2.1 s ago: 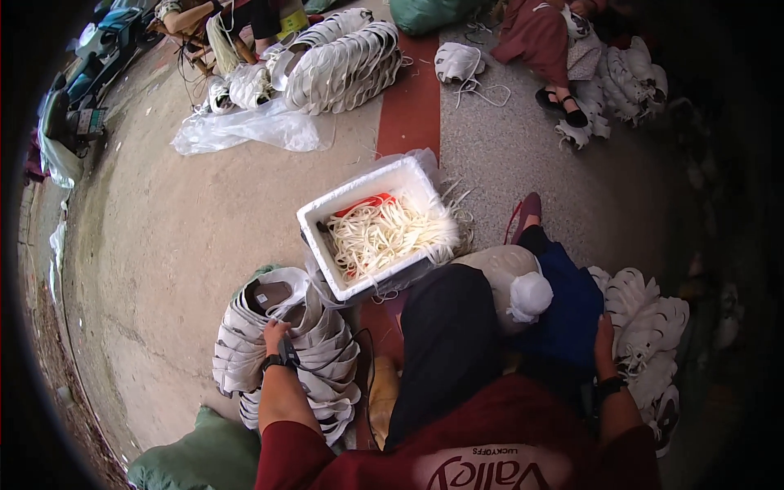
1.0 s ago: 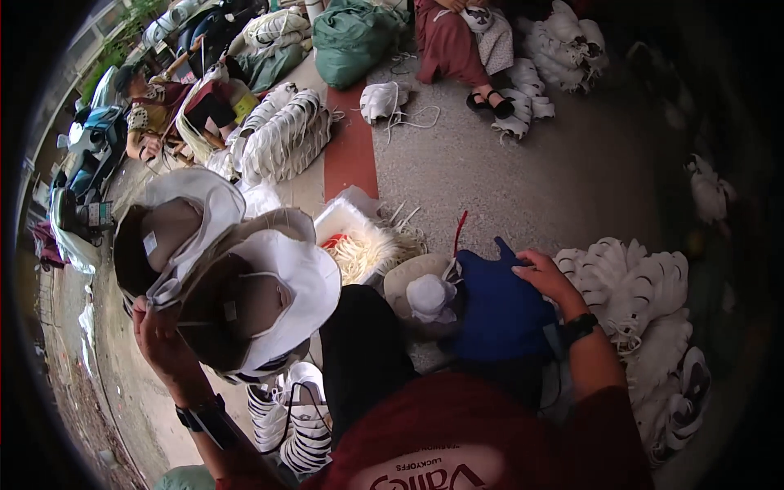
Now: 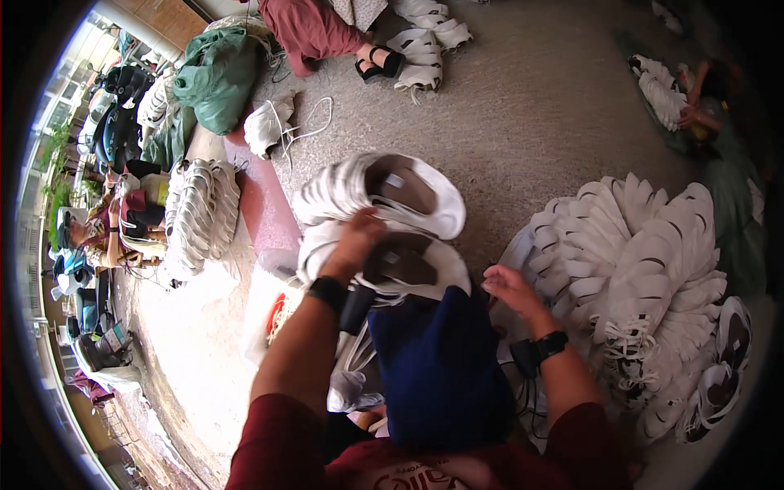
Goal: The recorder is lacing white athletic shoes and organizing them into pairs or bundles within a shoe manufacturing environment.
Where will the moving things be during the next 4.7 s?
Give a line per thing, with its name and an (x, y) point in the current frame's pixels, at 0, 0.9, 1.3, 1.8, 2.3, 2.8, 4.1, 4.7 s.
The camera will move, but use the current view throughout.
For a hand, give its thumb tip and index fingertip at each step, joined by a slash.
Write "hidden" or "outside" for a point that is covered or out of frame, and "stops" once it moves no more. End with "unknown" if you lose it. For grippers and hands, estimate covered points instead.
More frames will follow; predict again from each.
long stack of white shoe uppers: (377, 194) (404, 196) (414, 194) (396, 190) stops
short stack of white shoe uppers: hidden hidden hidden hidden hidden hidden (420, 257) (449, 322)
left hand: (382, 233)/(380, 213) (347, 378)/(348, 365) (347, 373)/(351, 363) (343, 376)/(345, 367) (348, 376)/(348, 363) (348, 377)/(347, 364) (353, 376)/(353, 361) (348, 420)/(353, 388)
right hand: (485, 286)/(485, 277) (430, 221)/(428, 208) (456, 209)/(456, 221) (500, 278)/(508, 275) (434, 225)/(436, 222) (490, 206)/(493, 210) (414, 273)/(420, 251) (443, 416)/(435, 384)

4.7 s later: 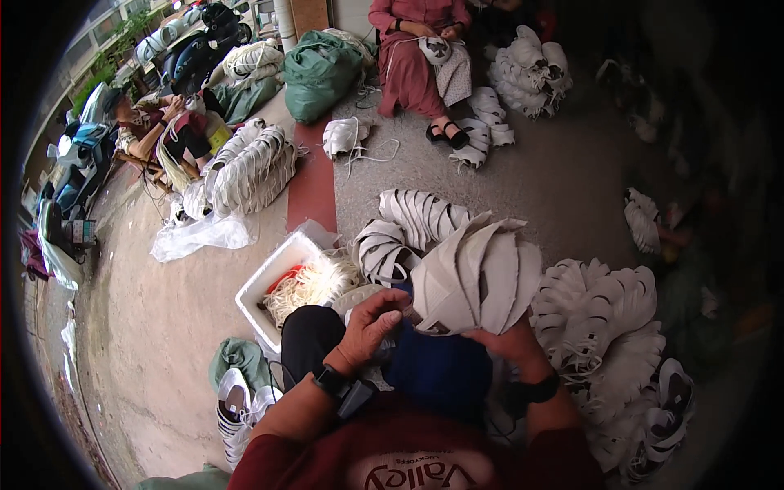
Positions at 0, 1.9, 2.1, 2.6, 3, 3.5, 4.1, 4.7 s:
short stack of white shoe uppers: (475, 279) (374, 309) (380, 301) (368, 322) (365, 311) stops
white shoelace: hidden hidden hidden hidden hidden hidden (312, 270) (289, 385)
left hand: (401, 316)/(406, 299) (358, 327)/(349, 303) (370, 329)/(361, 307) (329, 330)/(328, 315) (304, 329)/(302, 324) (326, 295)/(323, 282) (296, 281)/(300, 286) (277, 396)/(280, 391)
right hand: (466, 334)/(475, 293) (404, 314)/(387, 283) (415, 323)/(403, 287) (423, 328)/(416, 290) (457, 313)/(460, 293) (451, 330)/(455, 304) (441, 324)/(447, 299) (305, 393)/(282, 364)

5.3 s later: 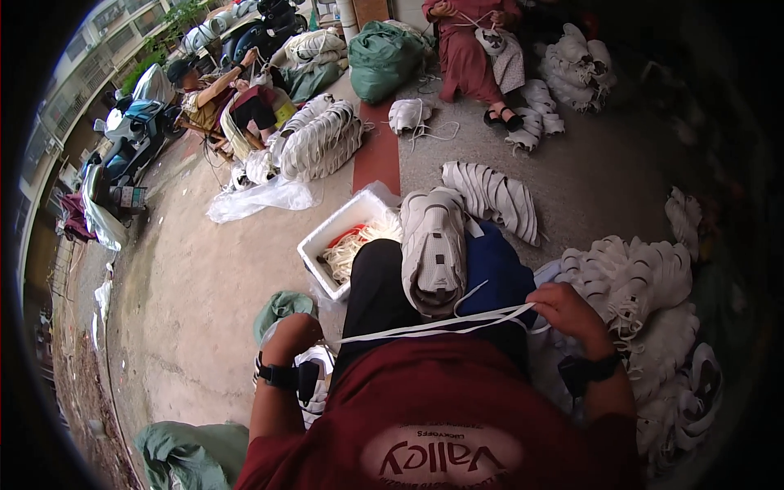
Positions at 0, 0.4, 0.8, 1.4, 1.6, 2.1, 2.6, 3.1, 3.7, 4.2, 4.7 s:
white foam box: (352, 243) (351, 245) (359, 250) (327, 308) (327, 304) (320, 292) stops
white shoelace: (429, 327) (417, 328) (426, 336) (427, 335) (433, 335) (444, 348) (444, 348) (446, 355) (444, 349) (439, 347) (436, 344)
bundle of cream shoelaces: (382, 233) (382, 233) (382, 233) (382, 233) (382, 233) (378, 251) (380, 251) (347, 254) (357, 253) (341, 234) (344, 266)
left hand: (322, 335)/(321, 333) (343, 305)/(339, 296) (353, 302)/(347, 286) (345, 357)/(342, 356) (346, 355)/(340, 351) (379, 273)/(357, 248) (354, 258)/(356, 252) (356, 286)/(335, 269) (355, 276)/(339, 266) (321, 252)/(314, 237) (336, 310)/(321, 300)
right hand: (535, 307)/(532, 301) (495, 289)/(497, 289) (502, 291)/(503, 293) (505, 290)/(506, 292) (505, 293)/(505, 294) (519, 302)/(518, 303) (518, 309)/(517, 308) (523, 305)/(524, 307) (520, 306)/(517, 303) (517, 302)/(516, 301) (515, 298)/(514, 296)

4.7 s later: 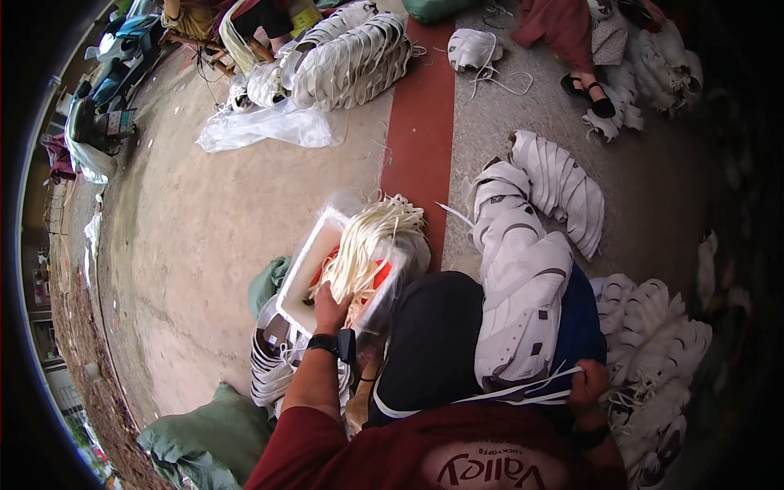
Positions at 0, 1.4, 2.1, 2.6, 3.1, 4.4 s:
white shoelace: (480, 397) (494, 385) (473, 370) (513, 355) (530, 343) (511, 298)
bundle of cream shoelaces: (368, 243) (378, 315) stops
left hand: (353, 297)/(334, 281) (411, 377)/(410, 375) (429, 328)/(424, 303) (495, 353)/(488, 343) (533, 360)/(536, 343) (500, 304)/(496, 301)
right hand: (578, 373)/(577, 368) (573, 391)/(576, 389) (534, 378)/(539, 372) (537, 367)/(536, 361) (535, 349)/(533, 343) (519, 299)/(529, 294)

